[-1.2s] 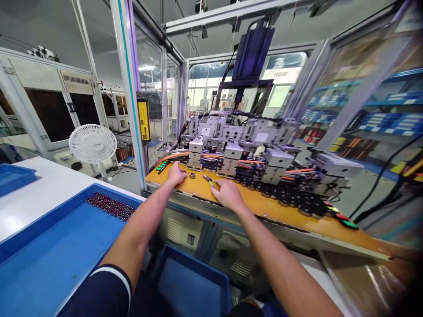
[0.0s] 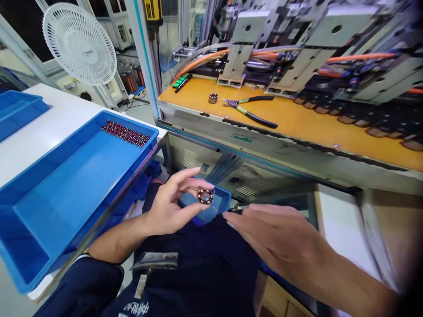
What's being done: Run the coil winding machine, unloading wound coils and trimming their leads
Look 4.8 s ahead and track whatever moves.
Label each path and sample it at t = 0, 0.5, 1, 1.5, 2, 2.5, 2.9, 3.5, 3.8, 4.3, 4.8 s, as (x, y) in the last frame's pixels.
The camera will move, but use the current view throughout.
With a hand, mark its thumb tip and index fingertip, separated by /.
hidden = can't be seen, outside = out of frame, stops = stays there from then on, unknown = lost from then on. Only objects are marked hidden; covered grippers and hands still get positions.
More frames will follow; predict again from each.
copper-wound ring coil: (206, 195) (212, 204) (215, 211) (217, 217) (214, 221) (217, 237) (210, 222) (212, 227) (211, 227) (210, 226) (213, 228)
left hand: (206, 209)/(199, 169) (209, 218)/(214, 181) (214, 223)/(213, 184) (216, 235)/(225, 207) (216, 236)/(222, 213) (214, 251)/(223, 227) (210, 236)/(216, 211) (212, 244)/(221, 215) (211, 256)/(221, 216) (209, 244)/(218, 220) (210, 242)/(221, 222)
right hand: (238, 227)/(220, 226) (216, 206)/(222, 214) (226, 212)/(225, 217) (225, 206)/(230, 222) (226, 223)/(229, 241) (210, 219)/(216, 224) (220, 208)/(231, 221) (222, 221)/(229, 239) (223, 223)/(229, 241) (234, 235)/(230, 221) (226, 238)/(218, 230)

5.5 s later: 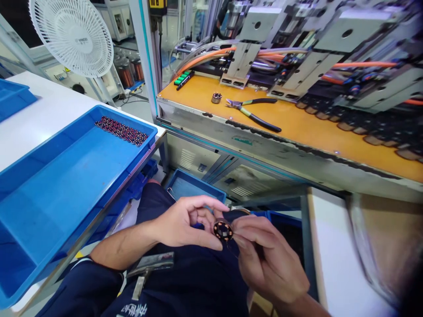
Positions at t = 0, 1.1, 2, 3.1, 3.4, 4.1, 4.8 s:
copper-wound ring coil: (223, 231) (235, 225) (227, 224) (232, 219) (234, 215) (232, 211) (241, 208)
left hand: (223, 256)/(230, 217) (236, 241)/(236, 220) (222, 232)/(233, 223) (229, 225)/(231, 217) (233, 240)/(218, 213) (233, 230)/(229, 208) (238, 228)/(235, 197)
right hand: (235, 233)/(234, 235) (247, 234)/(247, 235) (238, 219)/(233, 227) (250, 223)/(248, 226) (254, 218)/(252, 221) (238, 218)/(242, 231) (240, 211)/(247, 211)

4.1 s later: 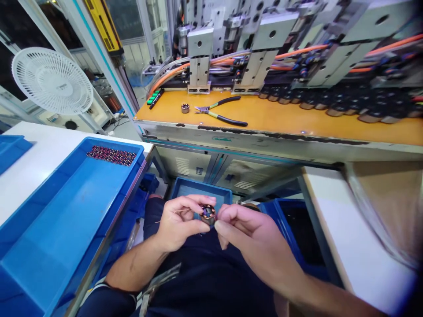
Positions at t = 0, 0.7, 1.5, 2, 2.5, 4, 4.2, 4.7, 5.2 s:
green and black wire cutters: (217, 111) (217, 111) (217, 111) (217, 111) (211, 112) (221, 240) (221, 238) (228, 236) (226, 247)
copper-wound ring coil: (208, 215) (220, 209) (202, 221) (196, 227) (184, 205) (189, 208) (190, 207) (189, 208) (186, 215)
left hand: (212, 233)/(202, 213) (221, 229)/(211, 200) (207, 230)/(211, 218) (203, 236)/(211, 229) (186, 215)/(192, 210) (191, 218)/(195, 210) (191, 219)/(195, 212) (193, 220)/(189, 212) (188, 226)/(179, 205)
right hand: (213, 221)/(222, 233) (222, 212)/(224, 211) (253, 225)/(250, 226) (213, 230)/(223, 245) (216, 102)/(216, 104) (218, 258)/(205, 226) (217, 254)/(206, 227) (230, 261)/(219, 227) (238, 282)/(217, 240)

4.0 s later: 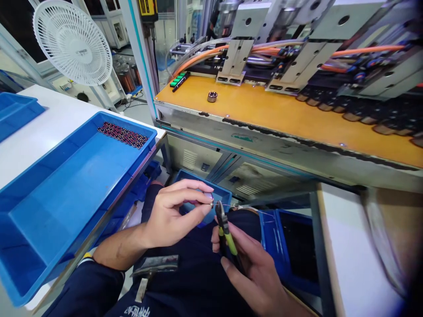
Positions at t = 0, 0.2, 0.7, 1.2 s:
green and black wire cutters: (227, 236) (227, 235) (236, 234) (232, 244)
left hand: (207, 209)/(215, 202) (207, 210)/(214, 204) (207, 212)/(208, 204) (201, 216)/(202, 194)
right hand: (223, 253)/(217, 220) (222, 249)/(218, 221) (236, 258)/(232, 224) (241, 278)/(229, 236)

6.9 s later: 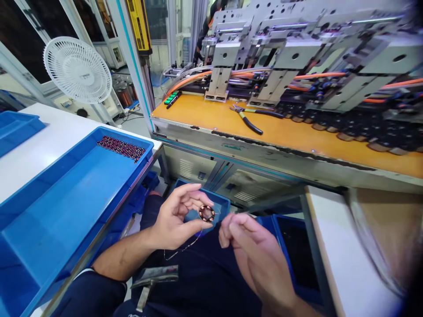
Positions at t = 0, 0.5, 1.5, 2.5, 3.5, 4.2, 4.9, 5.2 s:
copper-wound ring coil: (207, 214) (213, 221) (219, 248) (208, 236) (206, 240) (209, 233) (216, 222) (219, 234)
left hand: (213, 229)/(203, 186) (211, 238)/(215, 216) (216, 262)/(222, 238) (209, 258)/(216, 224) (205, 261)/(212, 234) (210, 264)/(216, 227) (210, 243)/(213, 219) (203, 253)/(193, 226)
right hand: (231, 219)/(228, 229) (231, 223)/(226, 232) (212, 234)/(214, 231) (218, 230)/(220, 244) (226, 246)/(217, 235) (224, 235)/(219, 238) (230, 228)/(226, 230) (233, 235)/(228, 237)

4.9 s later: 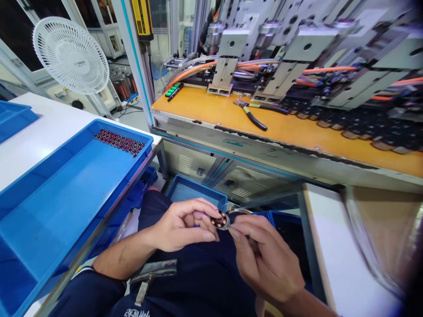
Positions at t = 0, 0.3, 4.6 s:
copper-wound ring coil: (220, 220) (224, 233) (234, 223)
left hand: (214, 241)/(217, 218) (207, 253)/(197, 225) (232, 238)/(229, 219)
right hand: (234, 227)/(231, 229) (237, 234)/(233, 237) (255, 230)/(253, 241)

